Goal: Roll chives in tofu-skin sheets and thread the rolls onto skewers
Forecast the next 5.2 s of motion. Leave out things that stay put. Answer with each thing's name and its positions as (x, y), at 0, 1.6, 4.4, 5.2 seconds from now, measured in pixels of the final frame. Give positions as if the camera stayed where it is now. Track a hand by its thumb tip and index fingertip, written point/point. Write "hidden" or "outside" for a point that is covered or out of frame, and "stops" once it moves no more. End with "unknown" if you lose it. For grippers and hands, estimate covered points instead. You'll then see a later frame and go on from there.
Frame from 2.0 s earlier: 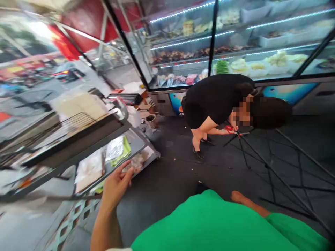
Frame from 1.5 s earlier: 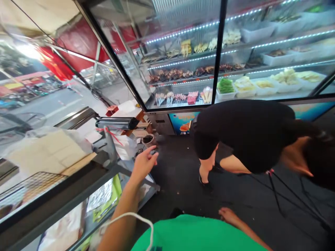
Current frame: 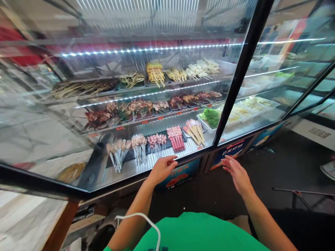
sliding glass fridge door: (136, 94) (187, 87) (235, 82) (235, 82)
left hand: (178, 163)/(179, 159) (221, 130)/(221, 133) (217, 119)/(218, 122) (221, 117)/(221, 120)
right hand: (229, 160)/(225, 157) (222, 129)/(223, 132) (227, 123)/(226, 125) (220, 116)/(214, 117)

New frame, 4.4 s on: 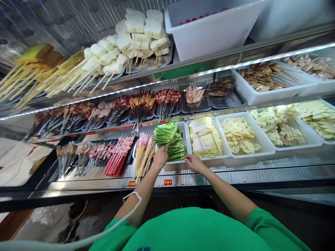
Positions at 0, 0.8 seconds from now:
bunch of green bean skewers: (165, 134) (154, 138)
left hand: (165, 149)/(167, 153) (151, 159)/(154, 162)
right hand: (185, 159)/(183, 160) (185, 139)/(178, 137)

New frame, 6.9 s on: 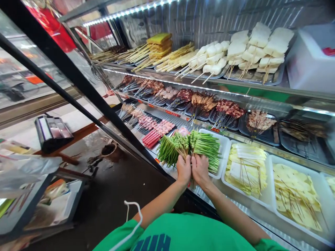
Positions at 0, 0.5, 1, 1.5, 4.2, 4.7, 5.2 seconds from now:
bunch of green bean skewers: (172, 149) (164, 145) (160, 141) (159, 140) (158, 142) stops
bunch of garlic scape skewers: (204, 144) (190, 138) (186, 137) (185, 138) (184, 141) stops
left hand: (189, 155)/(187, 159) (178, 146)/(176, 151) (176, 145)/(171, 151) (176, 146)/(171, 151) (177, 151)/(169, 153) stops
right hand: (193, 157)/(192, 158) (180, 155)/(178, 153) unknown

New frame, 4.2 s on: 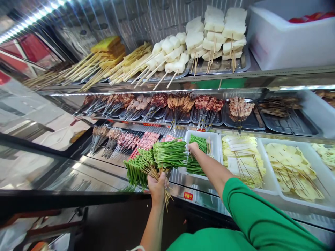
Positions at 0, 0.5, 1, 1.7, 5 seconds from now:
bunch of green bean skewers: (139, 167) (138, 166) (137, 167) (142, 164) (146, 163)
bunch of garlic scape skewers: (171, 154) (170, 155) (170, 155) (175, 153) (179, 155)
large bunch of chive skewers: hidden hidden hidden (227, 162) (294, 159)
left hand: (165, 170)/(158, 174) (163, 173)/(156, 176) (164, 172)/(155, 175) (169, 171)/(159, 173) (171, 173)/(162, 174)

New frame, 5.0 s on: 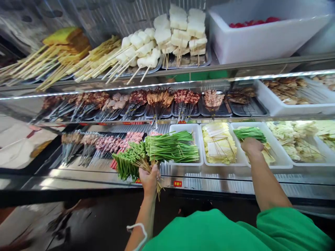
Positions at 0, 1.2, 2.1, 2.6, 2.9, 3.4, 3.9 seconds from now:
small bunch of chive skewers: hidden (182, 138) (205, 138) (257, 134) (245, 133) (245, 131) hidden
right hand: (237, 144)/(239, 145) (171, 139)/(173, 139) (207, 147)/(205, 148) (252, 141)/(250, 145) (244, 140)/(247, 143) (175, 144)/(175, 139) (177, 144)/(176, 136)

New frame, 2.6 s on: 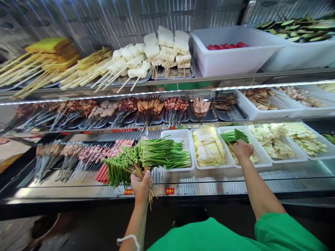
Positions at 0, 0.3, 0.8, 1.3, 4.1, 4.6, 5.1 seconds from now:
bunch of green bean skewers: (121, 165) (120, 168) (117, 170) (120, 169) (131, 165) stops
bunch of garlic scape skewers: (157, 152) (155, 153) (150, 155) (152, 154) (175, 139) (175, 140) (174, 142)
small bunch of chive skewers: (241, 136) (231, 135) (230, 133) hidden hidden hidden hidden
left hand: (150, 169)/(141, 173) (148, 171)/(139, 176) (143, 174)/(135, 179) (147, 172)/(139, 177) (147, 170)/(148, 177) (147, 171)/(147, 177) (145, 170)/(145, 177)
right hand: (238, 143)/(237, 146) (231, 142)/(234, 144) (168, 149)/(168, 144) (170, 149)/(168, 141) (166, 150)/(167, 151) unknown

